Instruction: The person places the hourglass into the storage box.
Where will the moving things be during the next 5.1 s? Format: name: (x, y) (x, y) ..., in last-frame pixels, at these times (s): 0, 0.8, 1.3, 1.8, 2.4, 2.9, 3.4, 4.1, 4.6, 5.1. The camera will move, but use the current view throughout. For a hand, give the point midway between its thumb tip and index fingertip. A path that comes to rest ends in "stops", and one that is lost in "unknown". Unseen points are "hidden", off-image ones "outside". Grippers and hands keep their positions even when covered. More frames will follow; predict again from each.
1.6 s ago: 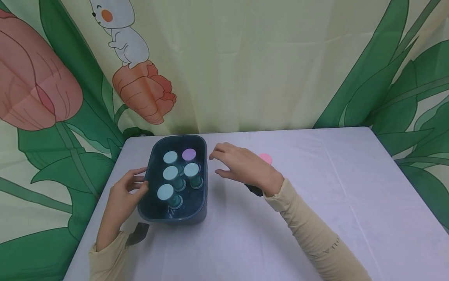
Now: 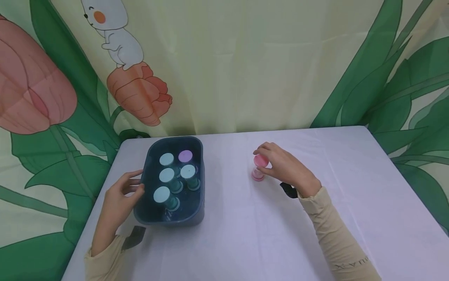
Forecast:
pink hourglass: (260, 168) (259, 168) (253, 166) (243, 164) (230, 162) (219, 160) (209, 161) (197, 167) (192, 173) (190, 181)
right hand: (260, 163) (259, 165) (254, 163) (245, 160) (233, 158) (221, 155) (210, 156) (194, 163) (188, 170) (188, 180)

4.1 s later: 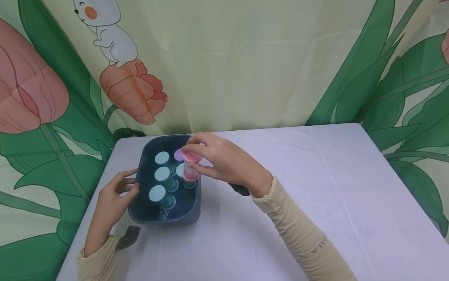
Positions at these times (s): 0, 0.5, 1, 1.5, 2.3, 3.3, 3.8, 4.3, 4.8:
pink hourglass: (191, 165) (187, 171) (185, 180) (185, 186) (182, 193) stops
right hand: (189, 162) (183, 169) (183, 179) (183, 185) (178, 190) (177, 196) (174, 192) (179, 185) (192, 174)

